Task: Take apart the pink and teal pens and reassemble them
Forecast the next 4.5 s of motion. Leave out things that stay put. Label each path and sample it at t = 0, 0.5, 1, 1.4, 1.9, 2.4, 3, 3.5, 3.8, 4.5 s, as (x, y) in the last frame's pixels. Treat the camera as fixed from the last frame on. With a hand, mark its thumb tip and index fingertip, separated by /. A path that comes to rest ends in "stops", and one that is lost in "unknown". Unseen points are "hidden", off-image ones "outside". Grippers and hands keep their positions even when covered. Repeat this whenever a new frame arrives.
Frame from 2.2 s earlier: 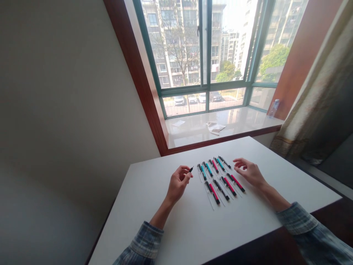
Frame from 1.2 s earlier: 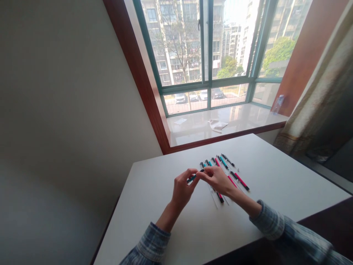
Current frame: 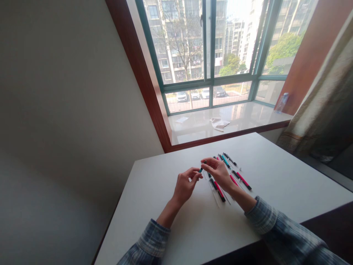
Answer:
black pen grip section: (202, 166) (201, 165) (202, 164) (203, 166) (203, 164) (203, 163) (212, 150) (242, 149) (248, 164) (245, 170)
thin pen refill: hidden hidden hidden hidden hidden hidden (206, 169) (199, 165) (203, 167) (203, 167)
right hand: (202, 165)/(201, 163) (202, 167)/(202, 157) (203, 167)/(202, 155) (204, 166)/(201, 155) (205, 165)/(202, 154) (204, 165)/(203, 154) (213, 153)/(215, 141) (242, 152)/(242, 146) (248, 168)/(247, 162) (245, 172)/(242, 166)

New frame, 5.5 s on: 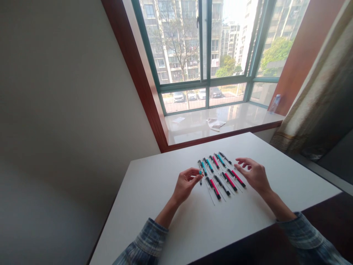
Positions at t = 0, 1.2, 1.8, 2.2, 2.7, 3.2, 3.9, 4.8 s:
teal pen barrel: (200, 177) (189, 173) (191, 176) (188, 175) (185, 173) (186, 174) (193, 179) (197, 180)
thin pen refill: (200, 167) (207, 180) (205, 182) (204, 181) (250, 180) (245, 180) hidden hidden
left hand: (204, 175)/(203, 175) (201, 172)/(201, 173) (205, 178)/(203, 181) (202, 174)/(201, 177) (197, 169)/(197, 171) (199, 171)/(199, 173) (206, 177)/(208, 183) (210, 182)/(212, 185)
right hand: (234, 165)/(235, 161) (206, 175)/(205, 177) (203, 182)/(203, 184) (206, 186)/(204, 184) (253, 188)/(250, 182) (247, 181)/(244, 178) (222, 184)/(217, 174) (227, 177)/(221, 170)

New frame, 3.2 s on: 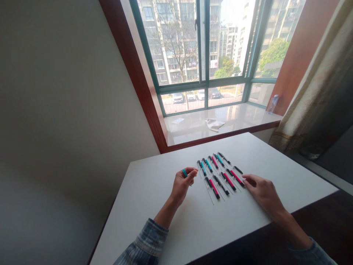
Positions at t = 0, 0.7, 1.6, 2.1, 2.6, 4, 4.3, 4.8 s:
teal pen barrel: (185, 174) (192, 178) (195, 180) (194, 179) (196, 182) (210, 176) stops
left hand: (198, 171)/(197, 173) (205, 177)/(206, 182) (208, 181)/(211, 185) (207, 181)/(209, 183) (199, 172)/(207, 171) (205, 177)/(203, 176) (208, 179)/(206, 179) (207, 179)/(206, 179)
right hand: (245, 181)/(242, 178) (220, 183)/(215, 174) (225, 176)/(219, 170) (239, 172)/(234, 165) (223, 188)/(218, 180) (218, 175)/(216, 174) (217, 168)/(213, 168) (219, 171)/(216, 168)

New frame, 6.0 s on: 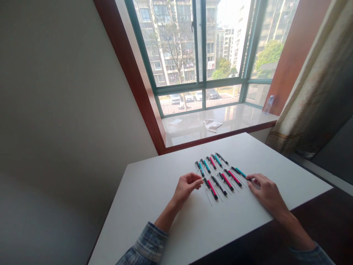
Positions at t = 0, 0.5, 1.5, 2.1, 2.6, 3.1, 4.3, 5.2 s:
left hand: (205, 181)/(203, 181) (205, 181)/(203, 181) (208, 185)/(209, 186) (200, 176)/(201, 176) (200, 175)/(200, 176) (198, 176)/(198, 179) (185, 163)/(186, 165) (181, 162)/(183, 163)
right hand: (249, 182)/(247, 180) (248, 183)/(246, 181) (208, 186)/(208, 186) (238, 171)/(236, 170) (239, 173)/(237, 173) (239, 172)/(238, 171) (199, 165)/(190, 152) (199, 163)/(190, 152)

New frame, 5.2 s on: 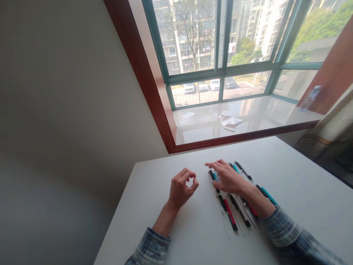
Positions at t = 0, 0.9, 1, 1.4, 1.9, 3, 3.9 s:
black pen grip section: (212, 175) (212, 175) (212, 175) (212, 174) (201, 178) (196, 178) (197, 179)
small silver pen tip: hidden hidden hidden hidden hidden (208, 169) (202, 174)
left hand: (192, 179)/(195, 181) (194, 179)/(196, 182) (194, 180)/(196, 182) (194, 179)/(195, 181) (200, 178)/(199, 174) (196, 178)/(198, 176) (197, 179)/(198, 178)
right hand: (216, 181)/(205, 164) (216, 180)/(205, 166) (216, 180)/(205, 167) (214, 180)/(205, 167) (202, 180)/(194, 168) (209, 169)/(208, 171) (204, 174)/(203, 174)

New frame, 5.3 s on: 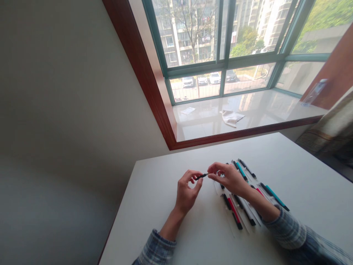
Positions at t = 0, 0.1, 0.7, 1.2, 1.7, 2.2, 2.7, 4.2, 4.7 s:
teal pen barrel: (222, 183) (222, 183) (222, 183) (222, 183) (222, 183) (222, 183) (222, 183) (217, 194) (205, 200)
right hand: (209, 175)/(209, 175) (209, 175)/(209, 174) (208, 174)/(210, 178) (208, 177)/(208, 175) (208, 176)/(212, 182) (205, 183)/(208, 188) (223, 187)/(212, 170) (215, 202)/(205, 176) (208, 200)/(195, 180)

